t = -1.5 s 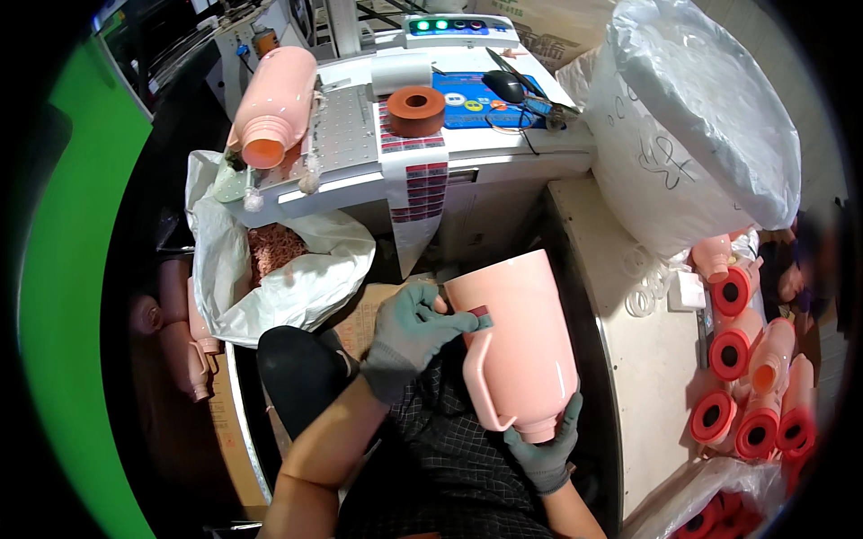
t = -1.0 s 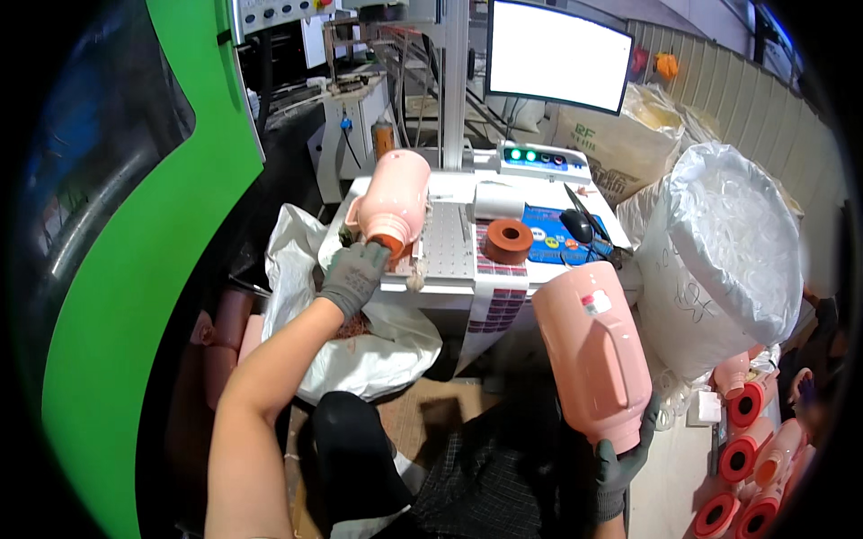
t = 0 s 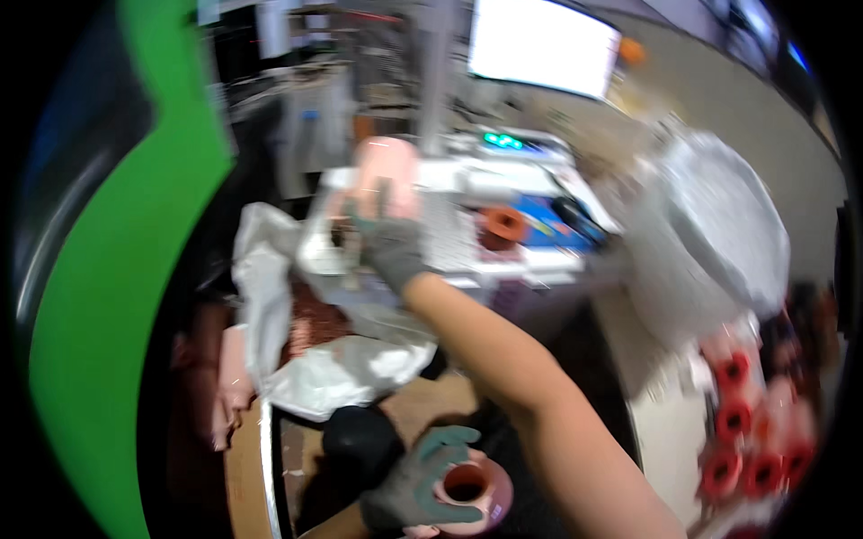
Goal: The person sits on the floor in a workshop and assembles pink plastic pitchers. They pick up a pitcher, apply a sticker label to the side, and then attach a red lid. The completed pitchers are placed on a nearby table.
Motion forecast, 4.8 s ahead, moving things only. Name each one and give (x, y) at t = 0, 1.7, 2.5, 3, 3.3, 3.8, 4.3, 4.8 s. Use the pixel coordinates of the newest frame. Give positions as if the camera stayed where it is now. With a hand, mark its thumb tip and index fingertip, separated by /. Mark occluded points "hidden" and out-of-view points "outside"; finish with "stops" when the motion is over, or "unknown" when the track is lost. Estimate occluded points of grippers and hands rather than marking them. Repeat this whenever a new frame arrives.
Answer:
pink plastic pitcher: (387, 179) (364, 194) stops
pink plastic pitcher: (471, 496) (456, 438) (528, 459) (509, 472) (511, 458) (744, 358) hidden hidden
red round lid: hidden (622, 465) (606, 435) (592, 466) (577, 452) (707, 386) hidden hidden
left hand: (466, 508)/(469, 475) (349, 442)/(345, 415) (398, 462)/(424, 450) (386, 451)/(383, 446) (404, 447)/(396, 442) (535, 483)/(541, 430) (309, 439)/(293, 435) (233, 391)/(237, 393)
right hand: (351, 238)/(346, 208) (645, 453)/(626, 447) (568, 473)/(578, 429) (703, 398)/(632, 363) (653, 423)/(626, 386) (707, 379)/(704, 369) (638, 381)/(644, 365) (560, 407)/(571, 387)

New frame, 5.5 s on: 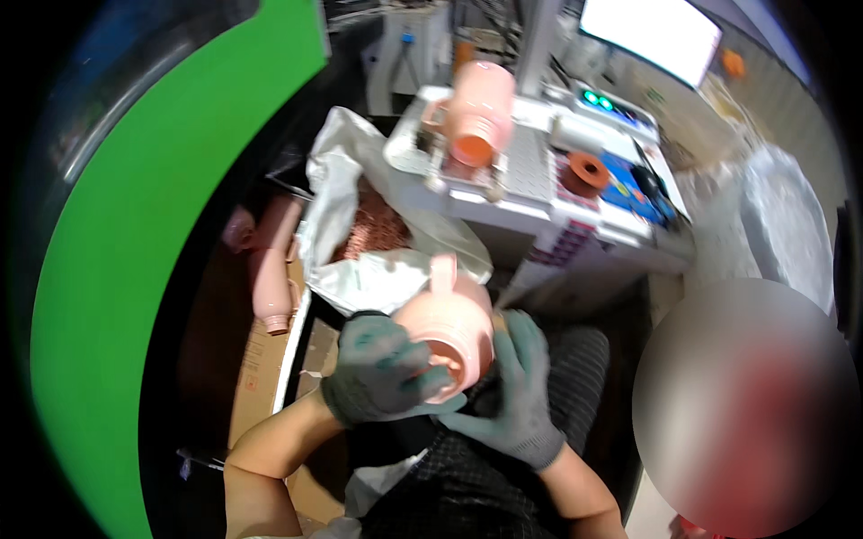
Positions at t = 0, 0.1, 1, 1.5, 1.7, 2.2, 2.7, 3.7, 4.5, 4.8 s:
pink plastic pitcher: (445, 327) (486, 376) (503, 421) (509, 398) (553, 415) (563, 409) (597, 394) (559, 393) (590, 435) (646, 383)
translucent white ring: hidden hidden hidden hidden hidden (684, 399) (573, 371) hidden hidden hidden
left hand: (431, 378)/(434, 370) (477, 409)/(497, 390) (547, 476)/(569, 439) (518, 447)/(515, 392) (517, 467)/(523, 417) (509, 435)/(523, 376) (548, 430)/(569, 379) (522, 390)/(523, 373) (567, 449)/(573, 418) (540, 269)/(526, 261)
right hand: (463, 402)/(501, 337) (464, 420)/(509, 354) (523, 491)/(539, 467) (617, 397)/(611, 384) (461, 281)/(468, 240) (678, 401)/(686, 397) (581, 402)/(589, 394) (502, 431)/(522, 416) (611, 479)/(599, 457) (639, 463)/(657, 441)

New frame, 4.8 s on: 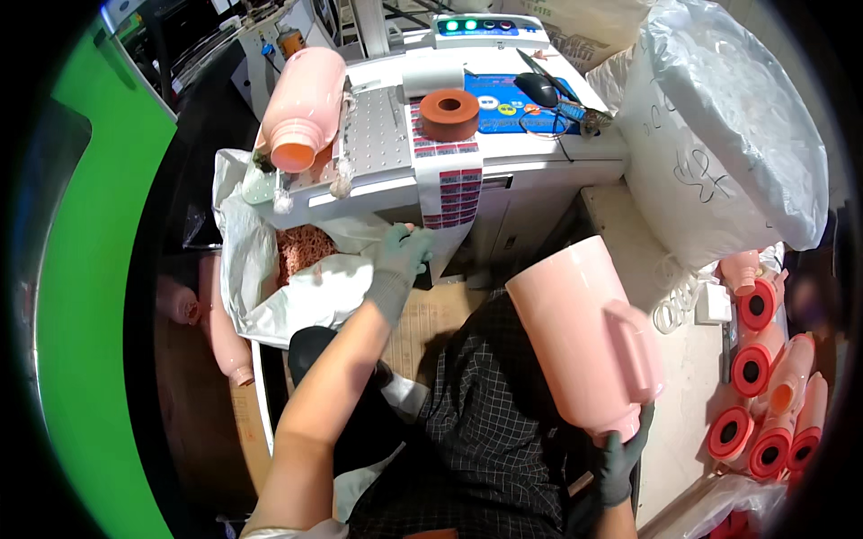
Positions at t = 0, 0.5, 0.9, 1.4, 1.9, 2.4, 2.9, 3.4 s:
pink plastic pitcher: (303, 106) (303, 106) (303, 106) (303, 106) (303, 106) (344, 413) (363, 446) (414, 432)
pink plastic pitcher: (587, 337) (563, 349) (551, 355) (544, 364) (578, 294) (319, 118) (328, 84) (318, 111)
small red and white sticker: hidden (435, 235) (433, 276) (510, 329) (575, 228) hidden hidden hidden
strip of sticker labels: (449, 195) (456, 192) (455, 217) (459, 197) stops
left hand: (434, 237)/(423, 231) (434, 245)/(426, 234) (444, 285)/(437, 277) (498, 332)/(500, 329) (316, 202)/(307, 173) (392, 445)/(394, 438) (393, 433)/(379, 403) (353, 405)/(377, 345)
right hand: (612, 428)/(640, 383) (556, 439)/(623, 389) (537, 443)/(605, 396) (527, 440)/(596, 410) (600, 391)/(648, 338) (378, 200)/(359, 123) (325, 151)/(309, 109) (619, 411)/(659, 386)

